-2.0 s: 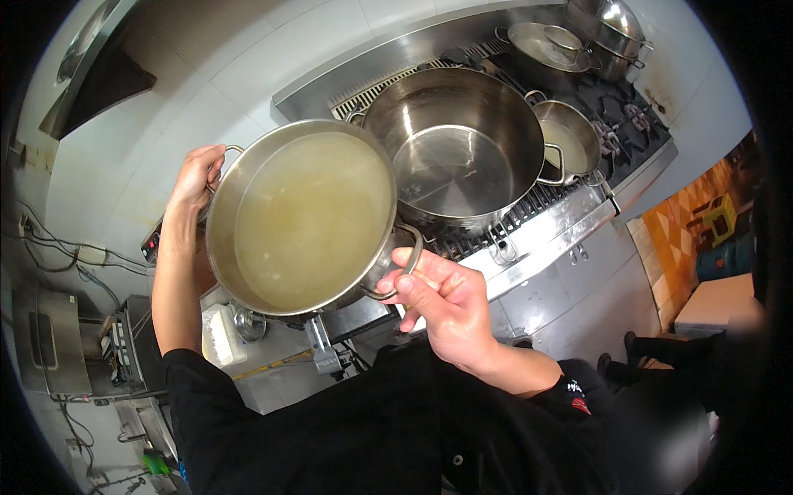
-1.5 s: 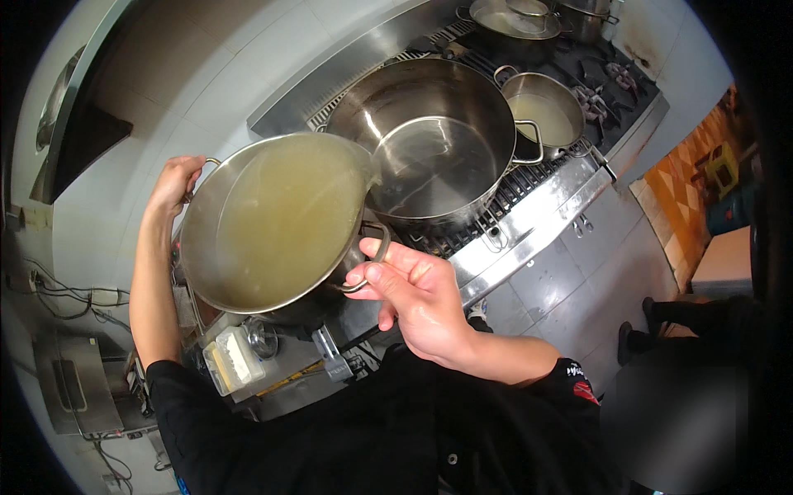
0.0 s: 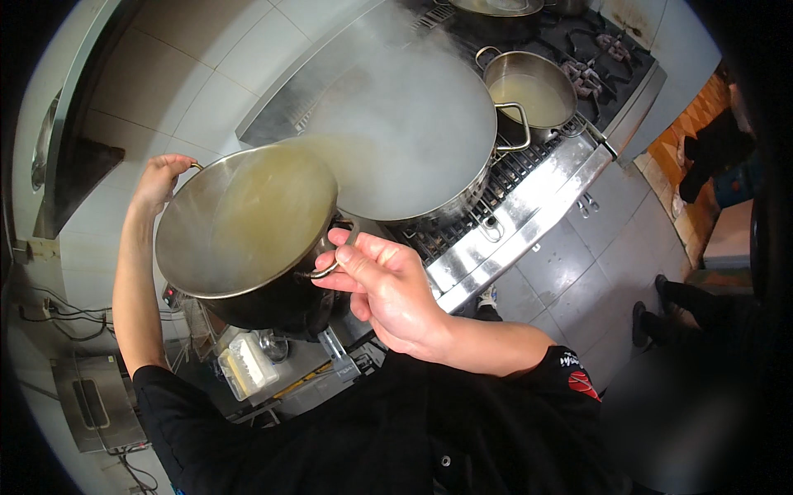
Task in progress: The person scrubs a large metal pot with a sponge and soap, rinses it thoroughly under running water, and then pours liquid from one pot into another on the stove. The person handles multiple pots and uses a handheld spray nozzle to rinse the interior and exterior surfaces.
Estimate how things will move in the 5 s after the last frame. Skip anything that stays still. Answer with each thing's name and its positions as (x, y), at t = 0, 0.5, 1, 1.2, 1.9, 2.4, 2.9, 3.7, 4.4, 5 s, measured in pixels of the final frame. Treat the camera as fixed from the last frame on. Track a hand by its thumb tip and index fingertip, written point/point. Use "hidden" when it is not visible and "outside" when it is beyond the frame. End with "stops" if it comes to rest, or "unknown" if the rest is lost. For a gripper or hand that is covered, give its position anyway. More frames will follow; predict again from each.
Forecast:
medium shiny steel pot: (252, 235) (248, 232) (246, 227) (243, 226) (239, 196) (240, 164) (244, 164) (219, 200) (636, 39) (597, 48)
left hand: (187, 162)/(193, 165) (187, 155)/(192, 159) (189, 145)/(192, 149) (188, 137)/(191, 139) (210, 79)/(212, 83) (259, 28)/(244, 33) (278, 22)/(263, 28) (121, 142)/(131, 137) outside (563, 15)/(548, 20)
right hand: (343, 246)/(329, 240) (353, 242)/(336, 239) (364, 234)/(346, 237) (368, 235)/(350, 239) (379, 241)/(365, 240) (360, 246)/(349, 247) (362, 251)/(351, 252) (342, 221)/(326, 225) (691, 63)/(684, 63) (642, 62)/(635, 63)

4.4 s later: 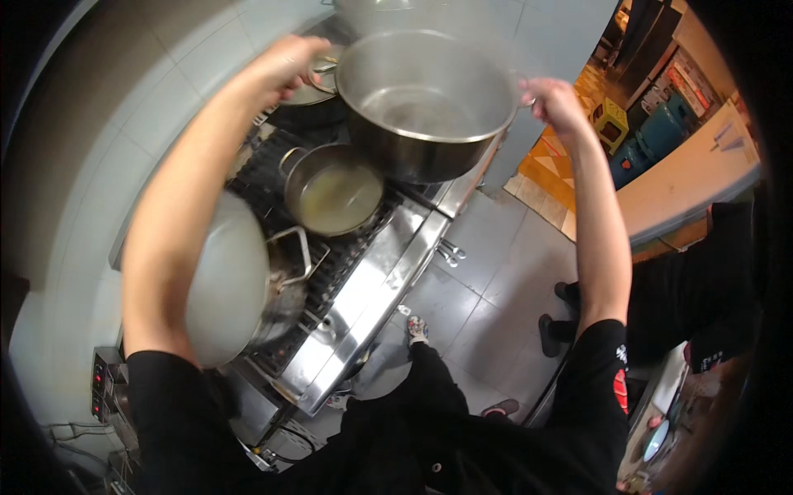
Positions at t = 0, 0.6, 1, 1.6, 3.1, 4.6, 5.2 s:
large steel stockpot: (229, 280) (229, 280) (229, 280) (223, 268) (148, 407) (158, 406) (152, 411)
left hand: (326, 43)/(322, 57) (373, 83)/(362, 91) (101, 175)/(92, 169) (156, 260)/(165, 267) (126, 436)/(129, 435) (140, 435)/(145, 433) (198, 413)/(202, 405)
right hand: (529, 86)/(521, 89) (479, 99)/(473, 102) (423, 185)/(415, 177) (336, 230)/(335, 224) (164, 313)/(167, 319) (165, 344)/(171, 338) (430, 207)/(433, 208)

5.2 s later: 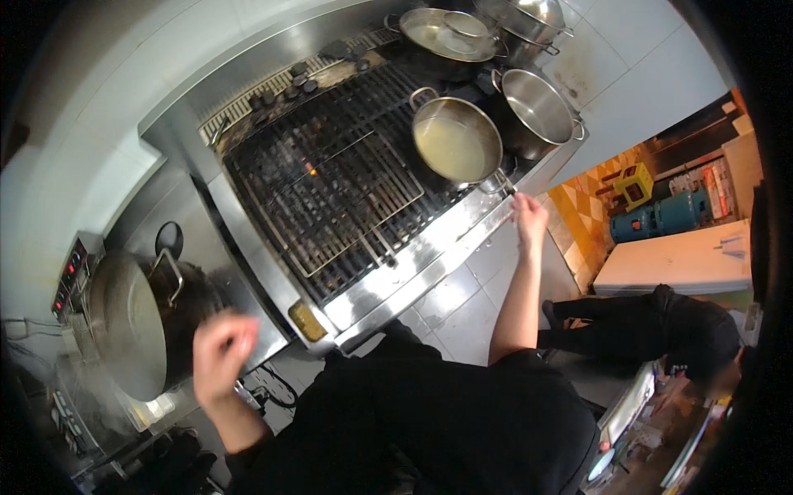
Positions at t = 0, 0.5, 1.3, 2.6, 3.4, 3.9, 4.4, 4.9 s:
small dark tarnished pot: (456, 142) (456, 142) (460, 136) (115, 415) (94, 409) (76, 384) (76, 408) (192, 252)
left hand: (251, 340)/(254, 329) (402, 91)/(397, 91) (402, 82)/(395, 85) (59, 399)/(63, 404) (39, 355)/(37, 360) (41, 289)/(36, 290) unknown
right hand: (518, 194)/(516, 195) (499, 195)/(492, 200) (519, 182)/(515, 185) (159, 392)/(158, 399) (152, 404)/(149, 412) (152, 411)/(148, 419) (152, 414)/(151, 422) (377, 230)/(357, 217)

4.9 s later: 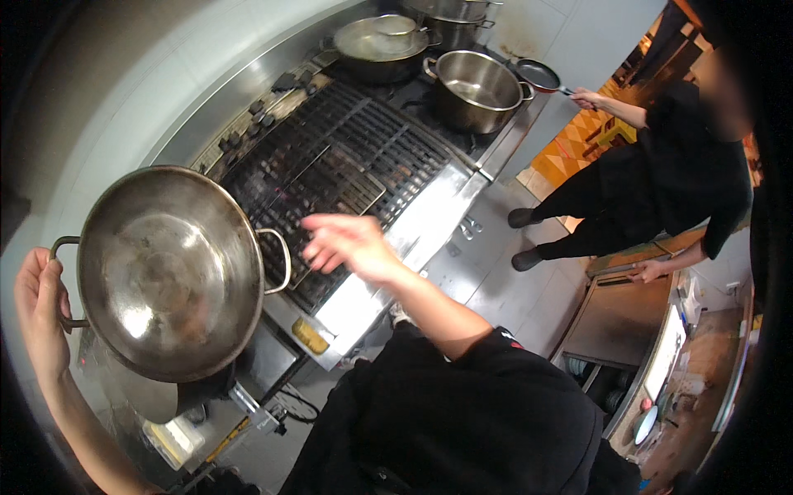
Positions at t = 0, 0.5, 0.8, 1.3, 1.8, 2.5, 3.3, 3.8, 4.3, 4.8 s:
medium shiny steel pot: (477, 90) (465, 94) (460, 88) (413, 80) (245, 81) outside hidden hidden hidden outside
small dark tarnished pot: (171, 273) (197, 237) (179, 285) (188, 441) outside outside hidden hidden hidden outside
left hand: (51, 257)/(55, 272) (93, 200)/(93, 217) (73, 269)/(79, 283) (119, 467)/(128, 471) outside outside unknown
right hand: (320, 230)/(306, 223) (524, 93)/(521, 98) (519, 81)/(516, 85) (407, 37)/(405, 40) unknown

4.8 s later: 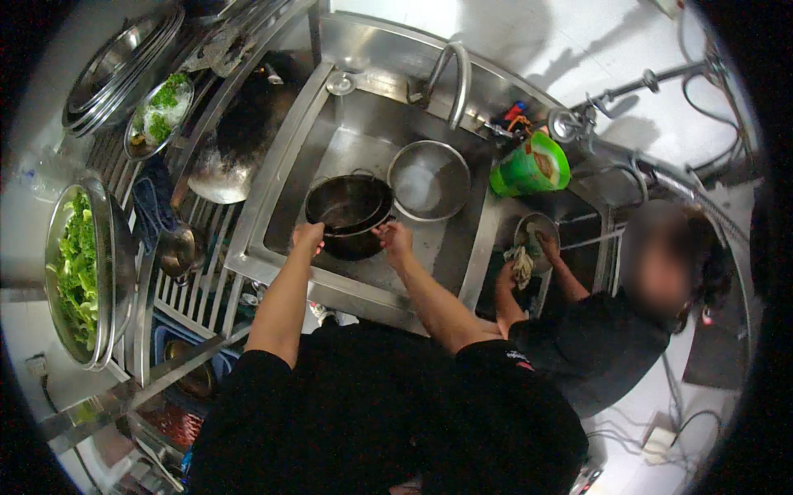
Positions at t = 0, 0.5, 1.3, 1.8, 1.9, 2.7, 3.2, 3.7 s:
medium shiny steel pot: (353, 222) (350, 196) (350, 196) hidden hidden hidden hidden hidden
small dark tarnished pot: (348, 208) (347, 191) (347, 191) hidden hidden hidden hidden hidden
round steel mesh strainer: (429, 181) (429, 181) (393, 171) (345, 204) stops
left hand: (321, 226)/(321, 236) (315, 230)/(310, 227) (284, 403)/(287, 406) (290, 432)/(287, 436) (297, 437)/(294, 441) (287, 452)/(291, 455) (288, 448)/(292, 453) (298, 437)/(302, 438)
right hand: (391, 221)/(385, 225) (436, 216)/(431, 220) (431, 198)/(435, 198) (399, 196)/(386, 207) (398, 200)/(387, 212) (376, 229)/(374, 228) (376, 231)/(375, 230) (388, 211)/(387, 208)

